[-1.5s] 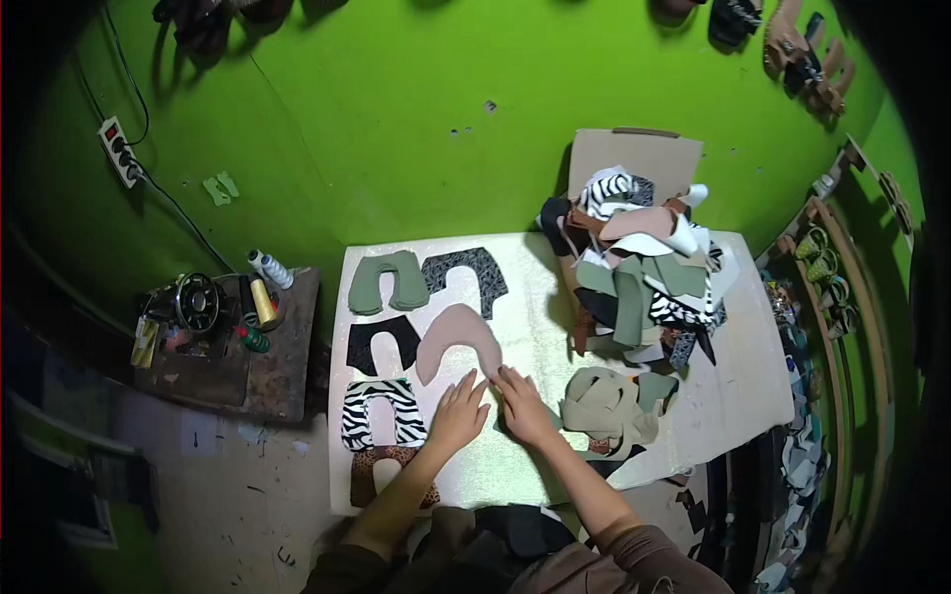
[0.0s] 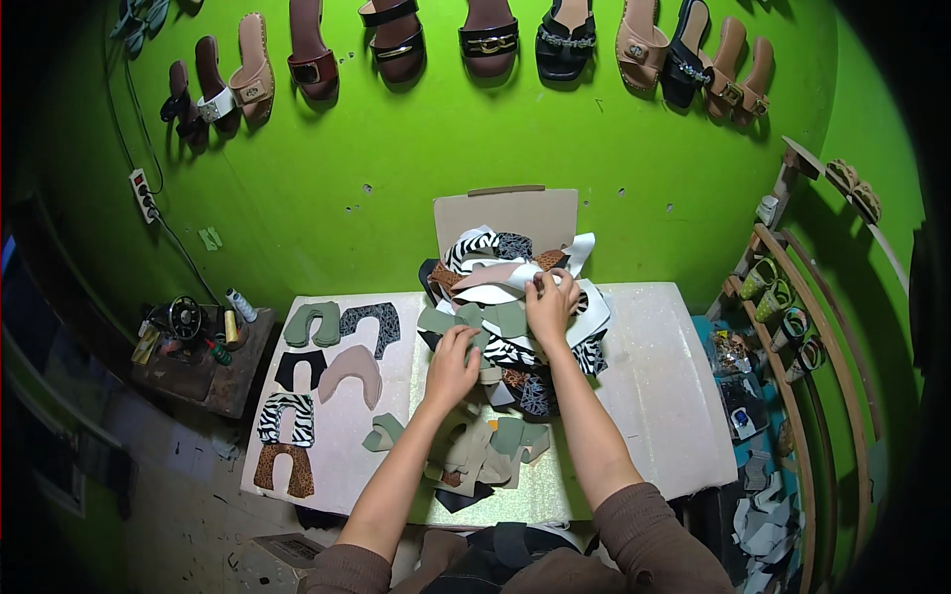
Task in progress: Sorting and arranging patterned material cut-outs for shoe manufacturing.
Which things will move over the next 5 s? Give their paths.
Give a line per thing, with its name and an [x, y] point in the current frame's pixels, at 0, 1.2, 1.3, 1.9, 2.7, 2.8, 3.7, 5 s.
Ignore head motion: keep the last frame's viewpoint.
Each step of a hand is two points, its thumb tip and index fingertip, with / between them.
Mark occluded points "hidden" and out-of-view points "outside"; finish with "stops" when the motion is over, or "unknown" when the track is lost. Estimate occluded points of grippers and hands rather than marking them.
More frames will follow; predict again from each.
pink arch-shaped cut-out: [498, 275] [438, 380] [426, 381] [366, 385] [356, 365] [355, 365] [347, 355] [352, 364]
left hand: [476, 350]/[475, 332] [415, 394]/[415, 376] [399, 387]/[401, 377] [348, 394]/[353, 395] [342, 375]/[341, 372] [343, 377]/[341, 374] [349, 380]/[348, 364] [469, 441]/[453, 407]
right hand: [532, 286]/[541, 283] [480, 384]/[456, 352] [462, 392]/[449, 363] [397, 388]/[400, 393] [391, 378]/[397, 376] [390, 380]/[396, 376] [378, 379]/[378, 363] [470, 422]/[479, 396]

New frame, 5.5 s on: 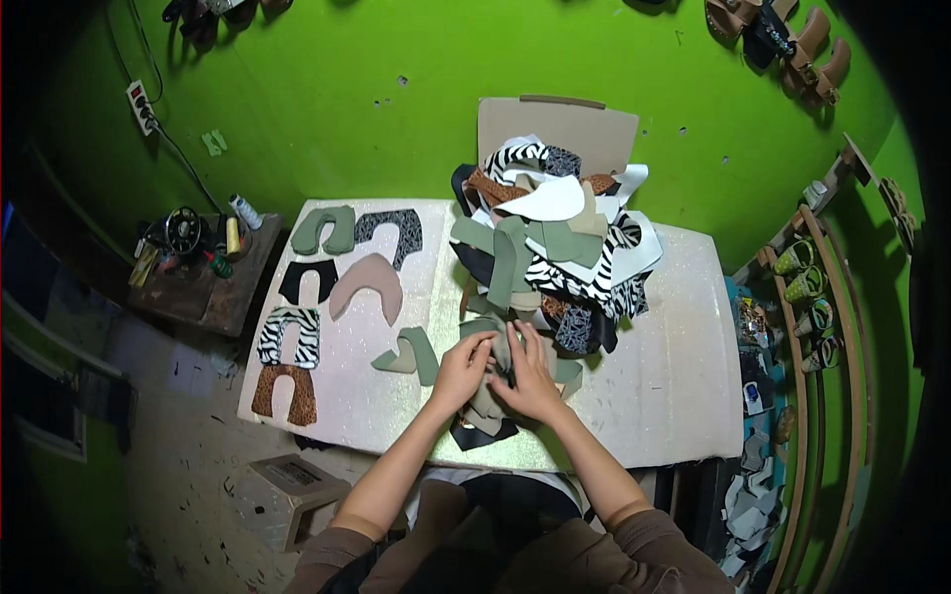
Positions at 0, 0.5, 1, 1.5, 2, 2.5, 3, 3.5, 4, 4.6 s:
olive green U-shaped cut-out: hidden hidden hidden [493, 339] [490, 330] [477, 313] [397, 324] [343, 323] [320, 314] [312, 331]
olive green U-shaped cut-out: [410, 350] [410, 350] [410, 350] [410, 350] [410, 350] [410, 350] [410, 350] [413, 349] [333, 324] [310, 329]
left hand: [493, 344]/[493, 339] [470, 370]/[467, 354] [476, 357]/[472, 341] [472, 339]/[470, 332] [494, 334]/[481, 300] [437, 321]/[439, 318] [379, 328]/[382, 313] [332, 330]/[339, 317] [309, 312]/[321, 303] [286, 309]/[330, 313]
right hand: [494, 378]/[513, 323] [496, 384]/[503, 346] [504, 349]/[509, 344] [530, 328]/[526, 325] [505, 332]/[499, 325] [507, 317]/[505, 312] [459, 325]/[459, 319] [423, 338]/[436, 324] [353, 319]/[348, 315] [322, 309]/[323, 300]

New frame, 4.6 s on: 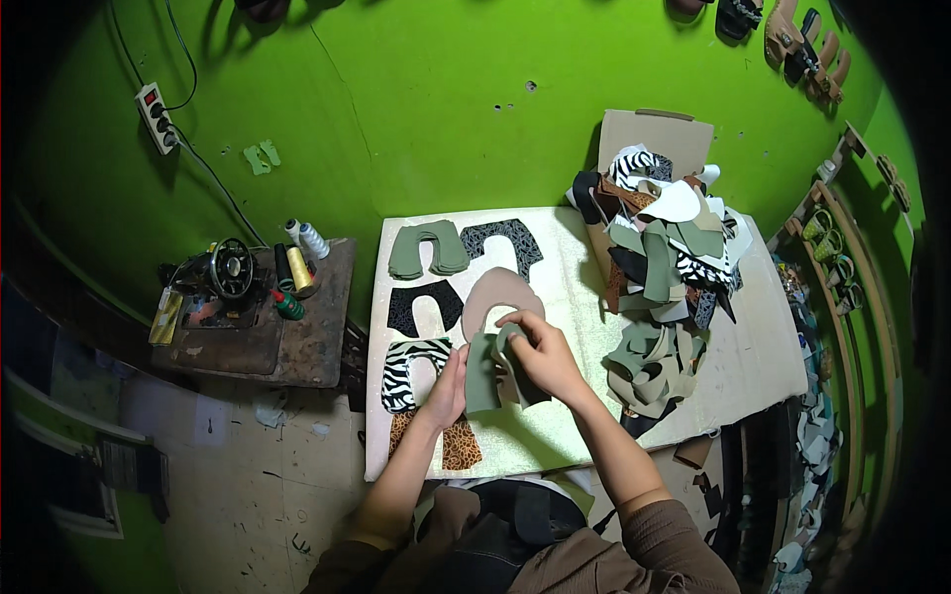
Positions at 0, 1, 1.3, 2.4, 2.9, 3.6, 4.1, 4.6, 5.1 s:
olive green U-shaped cut-out: [481, 364] [484, 356] [483, 353] [480, 356] [469, 337] [441, 282] [415, 240] [417, 232] [418, 222]
olive green U-shaped cut-out: [513, 361] [488, 357] [488, 354] [482, 353] [474, 332] [451, 264] [425, 222] [426, 220] [421, 214]
left hand: [451, 346]/[491, 340] [486, 362]/[494, 351] [464, 348]/[485, 349] [480, 357]/[489, 343] [451, 337]/[463, 329] [415, 300]/[423, 297] [400, 260]/[394, 257] [396, 252]/[392, 250] [416, 258]/[413, 238]
right hand: [512, 336]/[501, 327] [503, 349]/[505, 320] [513, 337]/[517, 332] [502, 355]/[507, 344] [496, 375]/[492, 372] [480, 293]/[471, 292] [445, 238]/[441, 231] [445, 239]/[445, 240] [437, 240]/[434, 239]

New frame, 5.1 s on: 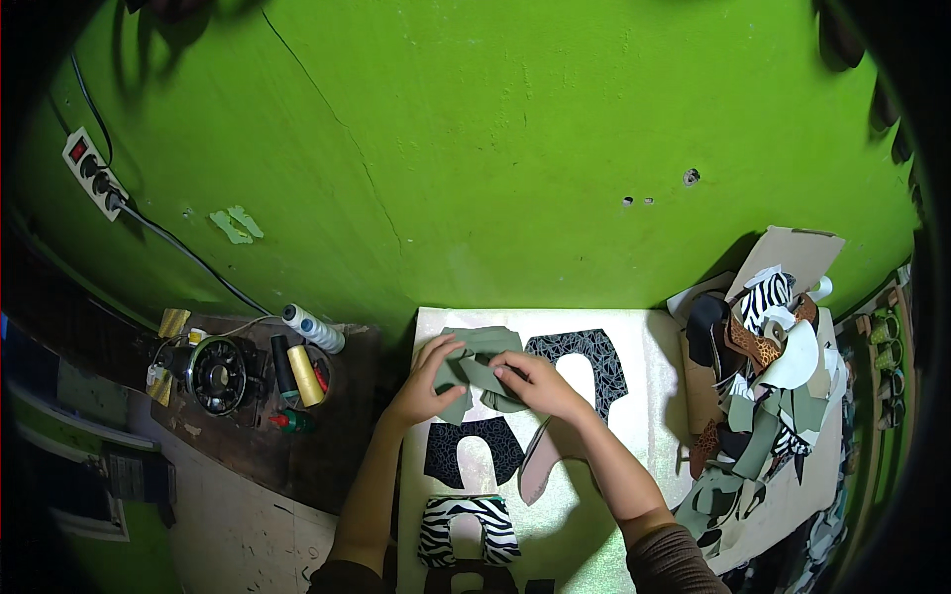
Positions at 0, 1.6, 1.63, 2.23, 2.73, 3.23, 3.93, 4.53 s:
olive green U-shaped cut-out: [483, 364] [482, 344] stops
olive green U-shaped cut-out: hidden hidden hidden hidden [703, 493] [703, 493] [688, 491] [664, 485]
left hand: [465, 387]/[462, 356] [454, 348]/[445, 343] [455, 347]/[446, 340] [506, 395]/[500, 369] [582, 505]/[582, 485] [669, 516]/[668, 507] [694, 504]/[698, 493] [741, 524]/[744, 490]
right hand: [498, 371]/[493, 364] [502, 344]/[503, 332] [504, 344]/[504, 332] [512, 392]/[513, 364] [589, 505]/[592, 485] [651, 532]/[651, 517] [752, 499]/[750, 489] [742, 488]/[734, 472]

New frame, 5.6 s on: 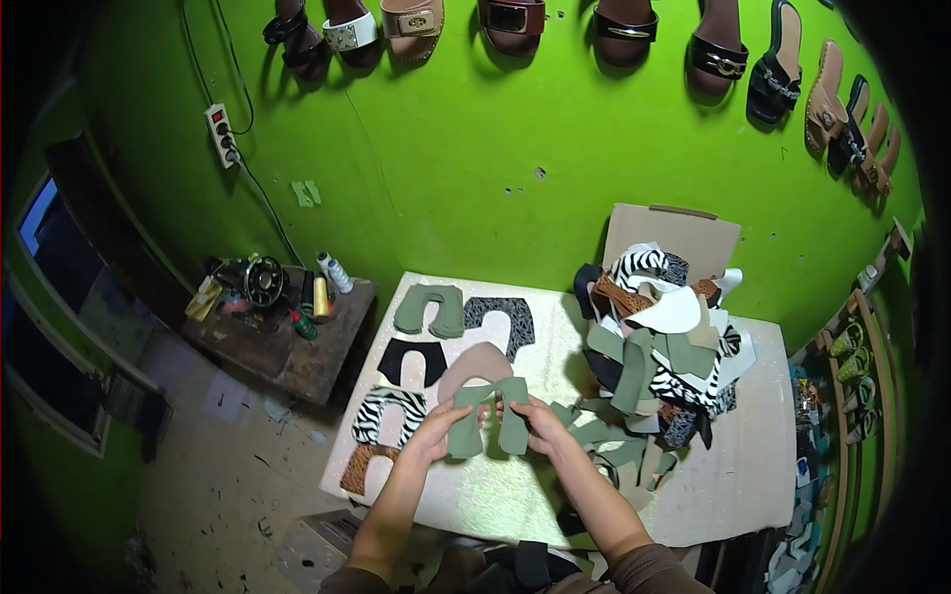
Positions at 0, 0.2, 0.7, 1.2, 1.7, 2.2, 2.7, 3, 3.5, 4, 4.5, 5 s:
olive green U-shaped cut-out: [490, 396] [469, 373] [437, 322] [433, 285] [432, 286] stops
bunch of beige and green cut-outs: [630, 457] [630, 457] [630, 457] [630, 457] [630, 457] [630, 457] [630, 457] [630, 457] [621, 472] [644, 505] stops
left hand: [470, 405]/[478, 399] [442, 397]/[453, 392] [411, 348]/[421, 345] [408, 310]/[410, 301] [425, 317]/[422, 300] [460, 377]/[461, 362] [530, 434]/[531, 428] [579, 463]/[577, 453] [600, 460]/[596, 449] [628, 433]/[627, 419] [647, 424]/[646, 411] [596, 420]/[580, 407]
right hand: [511, 401]/[502, 396] [496, 385]/[486, 382] [466, 359]/[462, 352] [457, 321]/[458, 306] [451, 323]/[460, 306] [465, 377]/[467, 369] [529, 442]/[530, 436] [591, 470]/[590, 457] [631, 475]/[629, 463] [665, 440]/[670, 422] [693, 391]/[697, 374] [614, 472]/[616, 450]

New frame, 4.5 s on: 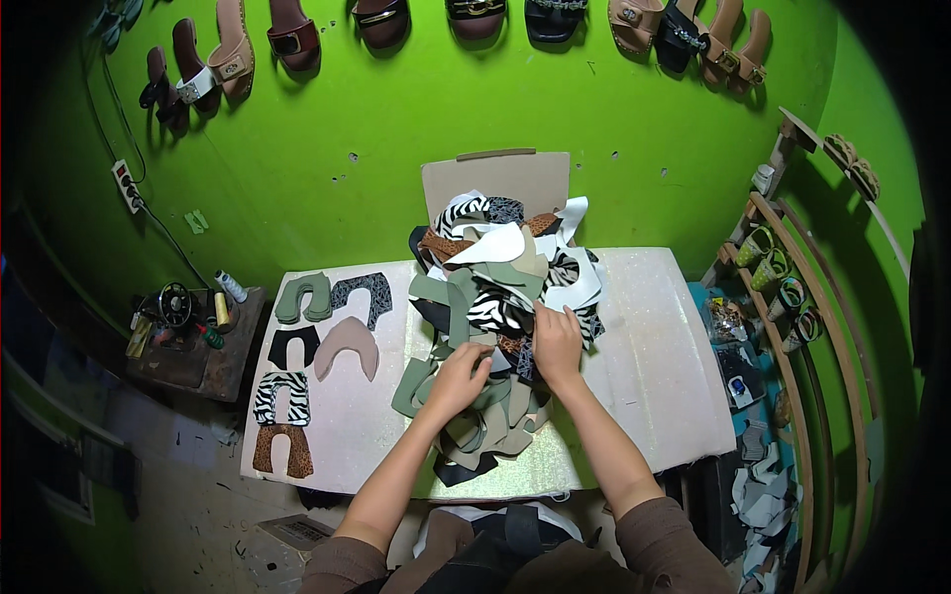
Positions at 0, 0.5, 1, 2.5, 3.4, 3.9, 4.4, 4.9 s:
zebra-print U-shaped cut-out: hidden [501, 338] [479, 397] [455, 354] [401, 345] [391, 325] [426, 359] [384, 347]
zebra-print U-shaped cut-out: hidden hidden hidden [480, 341] [471, 342] [461, 334] [444, 347] [400, 343]
left hand: [489, 361]/[489, 349] [442, 366]/[432, 359] [469, 411]/[456, 387] [426, 370]/[432, 359] [392, 353]/[398, 343] [370, 321]/[391, 316] [426, 361]/[432, 349] [380, 360]/[384, 351]
right hand: [539, 322]/[537, 303] [471, 415]/[463, 391] [496, 388]/[498, 350] [482, 361]/[494, 319] [497, 344]/[496, 325] [490, 330]/[484, 305] [455, 353]/[440, 331] [421, 350]/[416, 326]

